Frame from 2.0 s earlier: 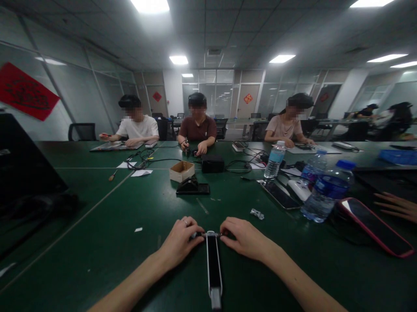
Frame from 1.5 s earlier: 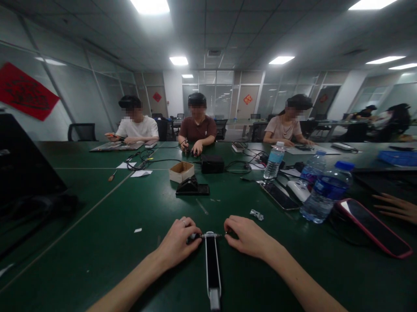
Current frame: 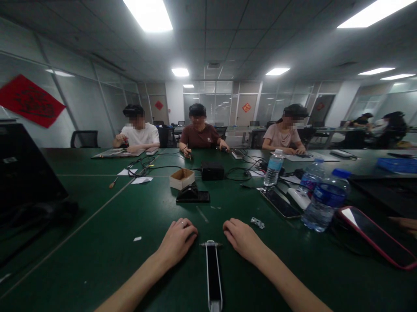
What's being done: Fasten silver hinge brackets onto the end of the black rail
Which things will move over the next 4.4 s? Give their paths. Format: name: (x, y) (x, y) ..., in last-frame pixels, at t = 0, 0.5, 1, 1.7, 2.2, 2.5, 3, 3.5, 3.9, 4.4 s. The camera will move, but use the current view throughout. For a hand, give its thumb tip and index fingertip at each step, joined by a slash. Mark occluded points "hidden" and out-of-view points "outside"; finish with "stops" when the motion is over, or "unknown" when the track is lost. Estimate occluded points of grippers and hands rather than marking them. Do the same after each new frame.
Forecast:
silver hinge bracket: (187, 240) (184, 237) (194, 247) (194, 247) (194, 246) (194, 247) (194, 246) (195, 247) stops
silver hinge bracket: (257, 223) (257, 223) (257, 223) (257, 223) (255, 220) (239, 227) (227, 244) (224, 246) (225, 250) (225, 250)
left hand: (194, 234)/(198, 235) (186, 249)/(189, 236) (197, 257)/(199, 246) (199, 249)/(201, 248) (197, 245)/(201, 247) (197, 246)/(200, 247) (197, 245)/(201, 247) (198, 245)/(202, 248) (195, 239)/(199, 239) (190, 234)/(195, 234)
right hand: (227, 231)/(223, 232) (227, 242)/(223, 243) (224, 246)/(221, 248) (222, 247)/(221, 248) (258, 223)/(258, 223) (238, 233)/(239, 231) (223, 249)/(222, 245) (219, 248)/(219, 245) (227, 233)/(224, 231) (229, 233)/(224, 232)

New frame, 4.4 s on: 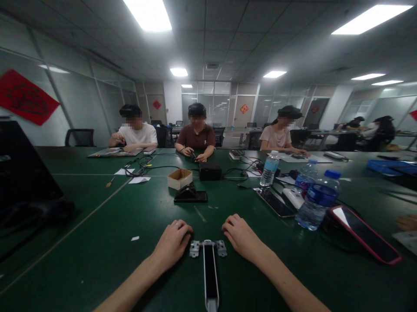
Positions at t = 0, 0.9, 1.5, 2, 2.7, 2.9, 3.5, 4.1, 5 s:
left hand: (188, 234)/(193, 234) (181, 237)/(184, 238) (178, 238)/(182, 242) (191, 236)/(194, 241) (194, 240)/(198, 245) (195, 241)/(197, 245) (194, 246)/(197, 246) (196, 246)/(199, 246) (195, 245)/(198, 242)
right hand: (227, 233)/(221, 232) (224, 241)/(221, 245) (223, 244)/(219, 247) (223, 246)/(219, 248) (222, 245)/(218, 246) (222, 245)/(217, 246) (221, 245)/(218, 245) (221, 246)/(216, 245) (233, 230)/(228, 220)

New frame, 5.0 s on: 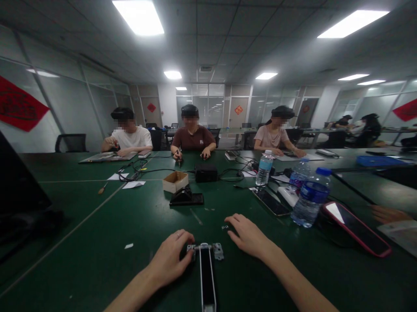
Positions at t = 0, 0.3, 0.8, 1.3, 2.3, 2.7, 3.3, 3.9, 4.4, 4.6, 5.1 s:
small silver nut: (227, 227) (227, 228) (216, 242) (215, 246) stops
right hand: (230, 232)/(224, 222) (230, 231)/(227, 231) (219, 244)/(215, 245) (218, 248)/(213, 250) (216, 247)/(211, 250) (218, 249)/(214, 248) (216, 245)/(214, 248) (217, 249)/(215, 248) stops

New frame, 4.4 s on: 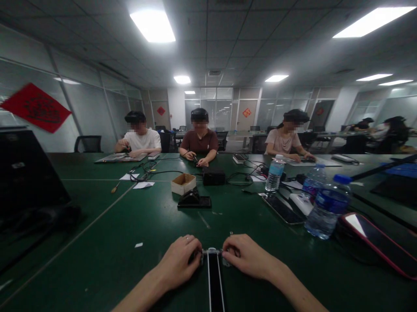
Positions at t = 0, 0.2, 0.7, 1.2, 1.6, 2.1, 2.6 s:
small silver nut: (231, 233) (231, 233) (231, 233) (231, 233) (231, 231) (210, 249) hidden
left hand: (197, 254)/(201, 256) (197, 255)/(201, 256) (197, 253)/(201, 256) (198, 251)/(202, 250) (198, 246)/(203, 244) (210, 252)/(213, 257) (201, 252)/(203, 254)
right hand: (225, 254)/(224, 257) (225, 254)/(224, 254) (226, 256)/(224, 256) (235, 238)/(228, 230) (232, 233)/(230, 233) (211, 251)/(210, 255) (230, 252)/(229, 251)

